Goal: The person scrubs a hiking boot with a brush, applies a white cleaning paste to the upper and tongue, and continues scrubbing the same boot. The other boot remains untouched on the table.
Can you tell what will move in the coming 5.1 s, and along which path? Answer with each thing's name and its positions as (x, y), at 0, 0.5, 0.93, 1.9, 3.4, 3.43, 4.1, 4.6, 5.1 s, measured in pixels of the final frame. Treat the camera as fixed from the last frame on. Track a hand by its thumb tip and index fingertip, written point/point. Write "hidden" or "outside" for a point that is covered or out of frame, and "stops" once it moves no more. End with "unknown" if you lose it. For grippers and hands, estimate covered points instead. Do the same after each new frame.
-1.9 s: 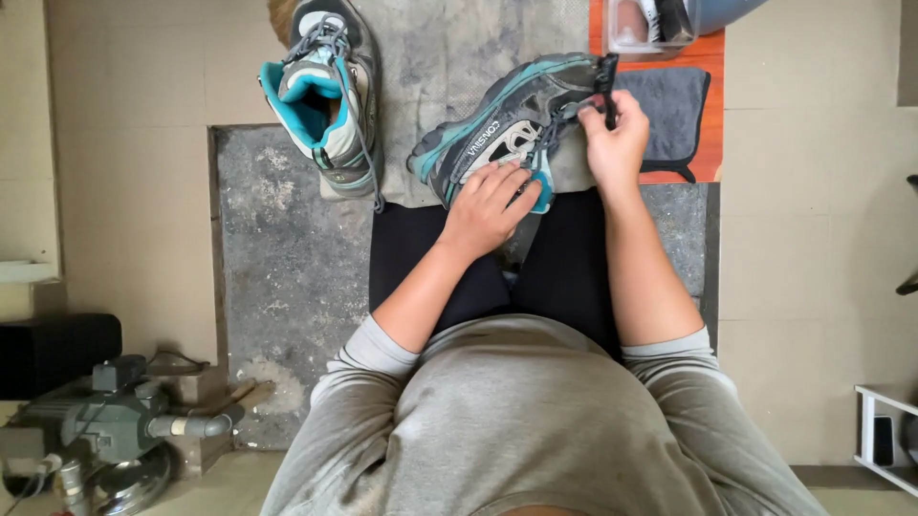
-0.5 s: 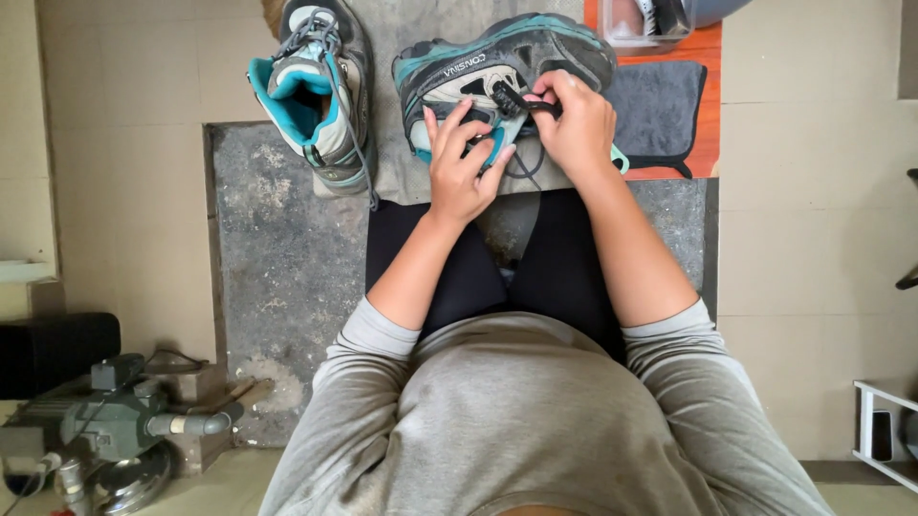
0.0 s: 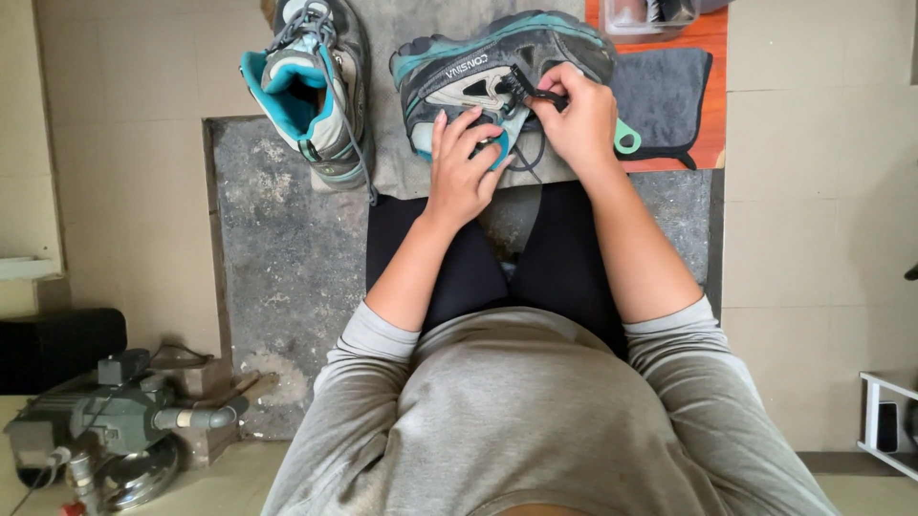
small black scrubbing brush: (535, 92) (548, 81) (547, 86) (628, 54) (628, 48) (622, 80) (586, 99) (584, 103) (552, 149)
left hand: (506, 156)/(496, 158) (508, 169)/(499, 173) (524, 163)/(501, 154) (518, 184)/(530, 87) (512, 184)/(535, 87) stops
right hand: (533, 99)/(544, 92) (525, 96)/(548, 101) (526, 97)/(552, 95) (608, 73)/(640, 60) (641, 47)/(654, 70) (624, 66)/(639, 83) (557, 103)/(584, 103) (550, 107)/(582, 101) (531, 151)/(567, 147)

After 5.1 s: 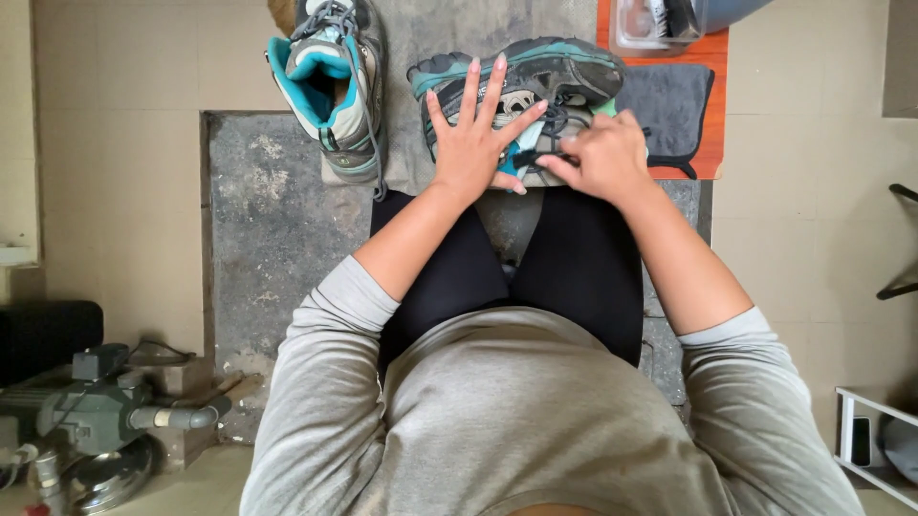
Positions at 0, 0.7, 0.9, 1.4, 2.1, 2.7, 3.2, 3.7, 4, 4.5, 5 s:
small black scrubbing brush: (559, 159) (558, 171) (577, 125) (565, 146) (573, 121) (570, 134) (552, 175) (573, 138) (572, 145) (553, 166) (567, 136)
right hand: (540, 160)/(573, 158) (542, 178)/(583, 178) (557, 137)/(597, 147) (549, 155)/(596, 161) (548, 142)/(592, 151) (547, 143)/(589, 150) (537, 181)/(582, 180) (558, 142)/(605, 151) (550, 154)/(596, 141) (528, 184)/(557, 154) (532, 144)/(566, 128)

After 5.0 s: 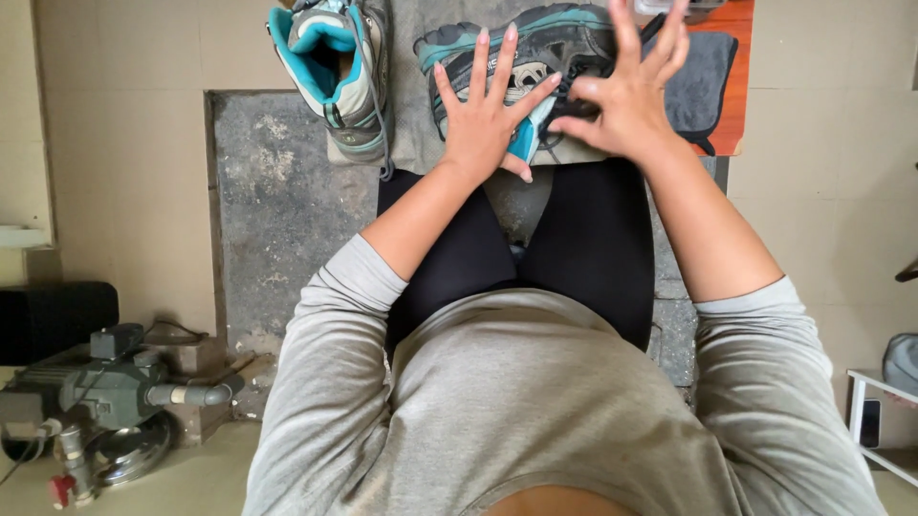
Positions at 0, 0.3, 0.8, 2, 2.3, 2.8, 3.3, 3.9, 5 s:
small black scrubbing brush: (578, 109) (579, 102) (569, 115) (549, 140) (546, 139) (568, 92) (577, 102) (560, 120) (568, 105)
left hand: (528, 181)/(561, 73) (527, 182)/(561, 74) (523, 183)/(559, 74) (528, 181)/(552, 86) (514, 168)/(553, 79) (478, 96)/(554, 78) (547, 173)/(555, 84) (513, 165)/(554, 84) (511, 165)/(556, 79)
right hand: (542, 117)/(577, 101) (542, 114)/(580, 93) (532, 123)/(568, 99) (524, 155)/(550, 137) (519, 153)/(555, 132) (533, 93)/(579, 88) (544, 108)/(584, 94) (529, 125)/(563, 104) (535, 110)/(578, 102)

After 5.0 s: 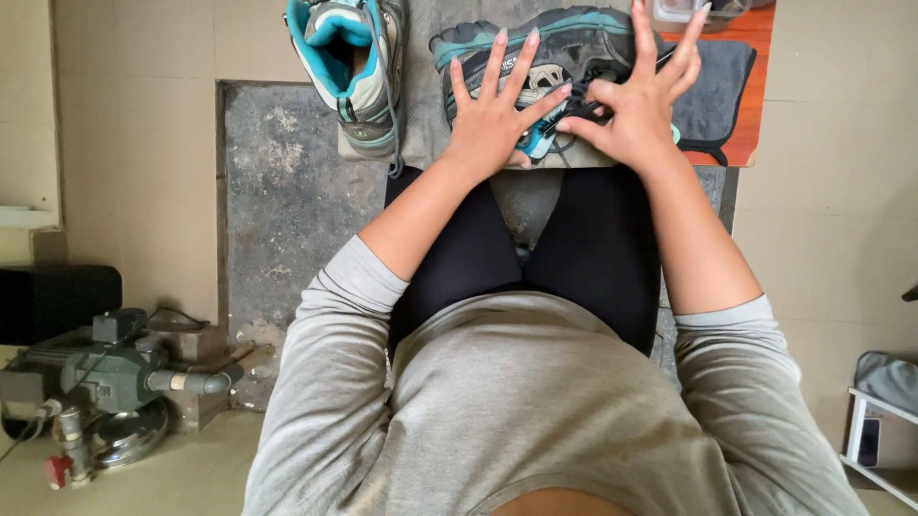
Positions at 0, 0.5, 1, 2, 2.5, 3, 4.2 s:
small black scrubbing brush: (584, 110) (574, 126) (562, 136) (571, 135) (593, 108) (601, 102) (591, 127)
left hand: (523, 168)/(573, 83) (519, 171)/(573, 83) (530, 174)/(573, 84) (532, 163)/(571, 73) (536, 167)/(571, 71) (536, 169)/(570, 72) (544, 166)/(565, 84)
right hand: (550, 114)/(594, 108) (548, 133)/(583, 115) (537, 146)/(574, 134) (552, 135)/(591, 138) (576, 111)/(612, 145) (593, 106)/(628, 135) (579, 132)/(621, 154)

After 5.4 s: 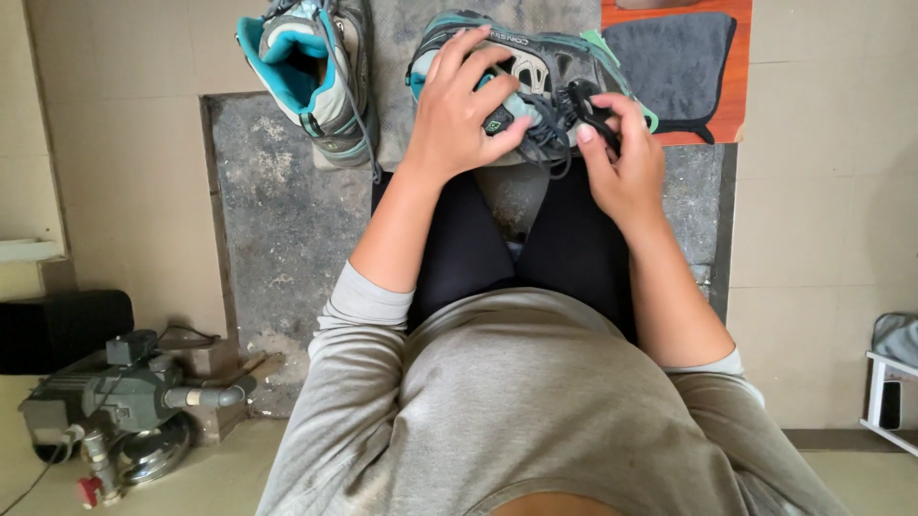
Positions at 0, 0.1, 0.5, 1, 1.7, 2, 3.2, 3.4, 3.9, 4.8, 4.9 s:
gray and teal hiking boot: (516, 79) (516, 78) (511, 81) (496, 95) (500, 74) (495, 74) (510, 57) (542, 44) (542, 44) (542, 44) (551, 41)
small black scrubbing brush: (597, 118) (577, 124) (574, 97) (565, 89) (562, 65) (562, 79) (591, 34) (621, 19) (722, 35) outside outside
left hand: (531, 112)/(511, 90) (533, 132)/(508, 88) (518, 133)/(500, 129) (505, 155)/(489, 159) (512, 106)/(501, 106) (502, 115)/(502, 112) (545, 129)/(545, 113) (495, 138)/(455, 113) (490, 110)/(430, 63) (521, 37)/(482, 5) (576, 20)/(513, 17)
right hand: (585, 128)/(596, 106) (558, 140)/(577, 111) (555, 119)/(569, 101) (553, 109)/(588, 128) (574, 84)/(582, 87) (569, 99)/(575, 98) (587, 64)/(590, 63) (596, 54)/(608, 64) (700, 78)/(711, 53) (707, 30)/(727, 31) (679, 59)/(707, 61)

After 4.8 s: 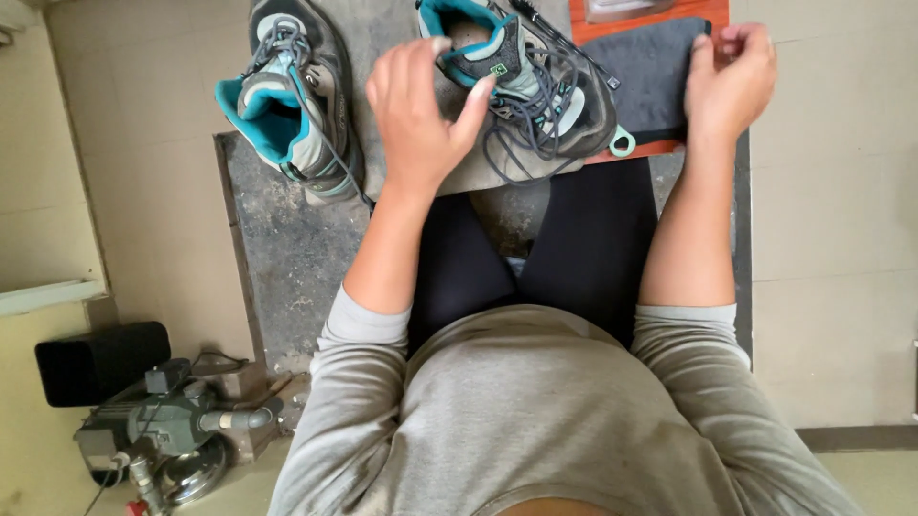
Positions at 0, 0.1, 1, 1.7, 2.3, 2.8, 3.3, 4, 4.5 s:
gray and teal hiking boot: (522, 75) (528, 77) (481, 92) (493, 100) (481, 100) (495, 103) (482, 99) stops
dark gray microfiber cloth: (645, 79) (648, 82) (590, 91) (656, 86) (641, 98) stops
left hand: (491, 84)/(451, 58) (544, 61)/(485, 62) (468, 125)/(468, 123) (494, 142)/(454, 149) (476, 115)/(461, 149) (473, 113)/(478, 131) (480, 108)/(472, 142) (476, 155)/(477, 157) (497, 161)/(511, 133)
right hand: (693, 43)/(714, 41) (669, 71)/(699, 70) (592, 65)/(605, 69) (614, 99)/(617, 89) (519, 168)/(530, 147) (481, 151)/(479, 111) (533, 87)/(512, 77) (524, 116)/(504, 121) (499, 155)/(489, 60)

